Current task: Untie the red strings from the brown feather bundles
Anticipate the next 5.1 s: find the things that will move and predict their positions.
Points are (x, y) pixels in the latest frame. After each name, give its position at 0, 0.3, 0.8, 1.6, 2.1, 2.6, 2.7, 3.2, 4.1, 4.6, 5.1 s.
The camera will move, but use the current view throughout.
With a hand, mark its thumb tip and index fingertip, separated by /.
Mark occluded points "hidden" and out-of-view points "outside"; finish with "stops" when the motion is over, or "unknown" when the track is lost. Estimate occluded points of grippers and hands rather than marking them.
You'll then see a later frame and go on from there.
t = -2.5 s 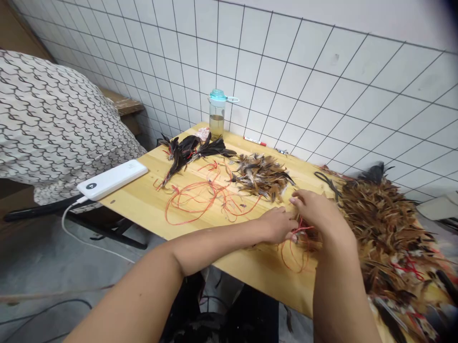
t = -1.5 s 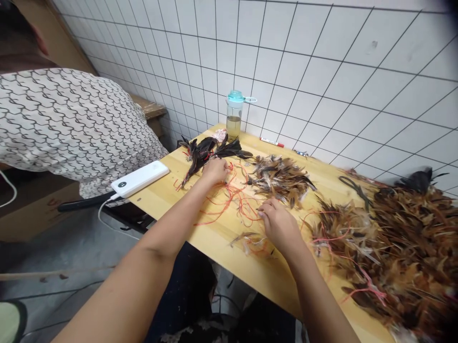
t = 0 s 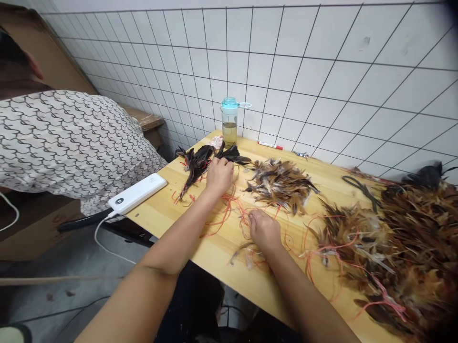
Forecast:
left hand: (230, 169)/(230, 170) (240, 177)/(236, 177) (252, 188)/(253, 192) (248, 184)/(253, 184) (256, 185)/(257, 186) (272, 193)/(268, 192) (274, 194)/(270, 193) (278, 200)/(278, 199) (273, 200)/(269, 201) (274, 197)/(271, 196) (263, 213)/(261, 210)
right hand: (253, 216)/(250, 219) (255, 216)/(252, 217) (264, 206)/(268, 197) unknown

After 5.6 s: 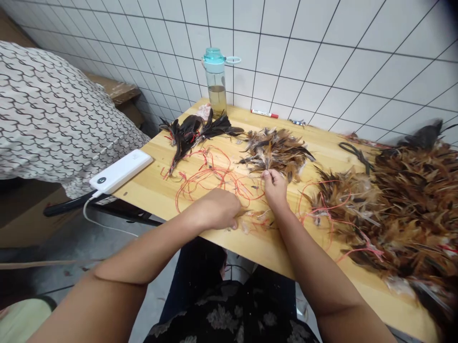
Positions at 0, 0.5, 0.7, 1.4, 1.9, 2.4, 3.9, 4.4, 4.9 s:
left hand: (236, 223)/(233, 218) (258, 160)/(254, 161) (266, 157)/(261, 153) (264, 166)/(264, 161) (259, 161)/(260, 155) (240, 157)/(246, 156) (261, 162)/(262, 163) (267, 171)/(266, 174) (266, 169)/(261, 171)

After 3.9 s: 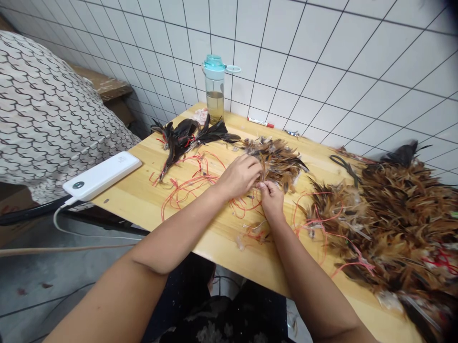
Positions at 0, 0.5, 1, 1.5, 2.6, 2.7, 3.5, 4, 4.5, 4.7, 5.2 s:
left hand: (258, 173)/(259, 173) (264, 182)/(263, 184) (263, 179)/(257, 181) (258, 149)/(259, 149) (236, 120)/(235, 122) (228, 124)/(229, 123) (245, 148)/(243, 149) (267, 179)/(254, 177) (254, 171)/(256, 169) (253, 167)/(260, 163) (252, 168)/(254, 168)
right hand: (261, 183)/(256, 186) (263, 183)/(258, 188) (260, 183)/(255, 186) (261, 183)/(256, 187) (261, 183)/(255, 187) (262, 182)/(256, 186) (264, 180)/(259, 186) (262, 181)/(257, 185) (263, 180)/(258, 184) (270, 178)/(264, 181) (270, 179)/(264, 183)

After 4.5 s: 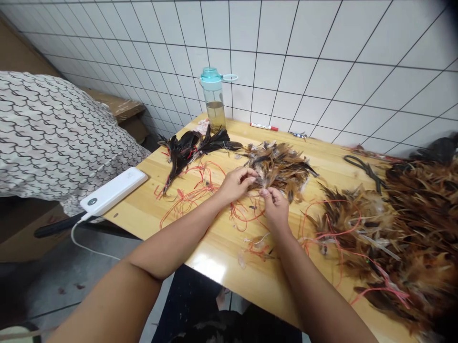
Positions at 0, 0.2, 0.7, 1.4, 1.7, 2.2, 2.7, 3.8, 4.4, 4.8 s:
small bunch of brown feathers: (268, 184) (273, 183) (275, 183) (273, 184) (272, 184) (271, 184) (269, 185) (272, 185) (280, 183) (287, 181)
left hand: (254, 180)/(256, 178) (254, 175)/(262, 170) (252, 176)/(255, 177) (253, 178)/(254, 182) (250, 176)/(251, 179) (259, 181)/(258, 183) (261, 185)/(262, 188) (257, 183)/(262, 176) (265, 191)/(266, 190) (269, 194)/(266, 195)

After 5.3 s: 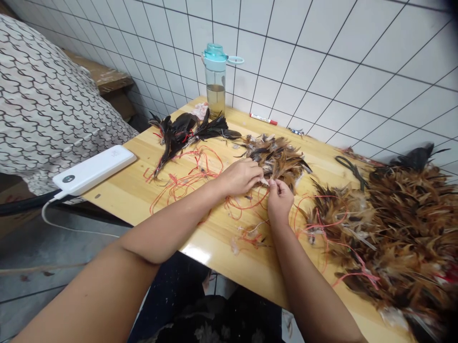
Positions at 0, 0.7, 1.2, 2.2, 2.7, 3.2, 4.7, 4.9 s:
left hand: (261, 178)/(260, 180) (262, 176)/(257, 178) (256, 180)/(256, 179) (256, 171)/(256, 174) (260, 173)/(258, 175) (243, 161)/(247, 162) (259, 176)/(256, 179) (260, 178)/(257, 179)
right hand: (272, 180)/(267, 182) (260, 183)/(259, 186) (277, 178)/(273, 180) (266, 180)/(263, 184) (261, 182)/(259, 186) (270, 179)/(267, 184) (263, 182)/(260, 186) (261, 183)/(259, 188)

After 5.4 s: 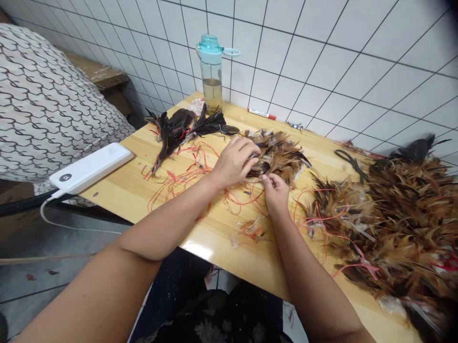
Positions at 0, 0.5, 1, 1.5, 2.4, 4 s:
left hand: (256, 159)/(259, 156) (264, 176)/(256, 178) (263, 174)/(253, 174) (251, 166)/(252, 163) (257, 165)/(250, 164) (252, 164)/(252, 164)

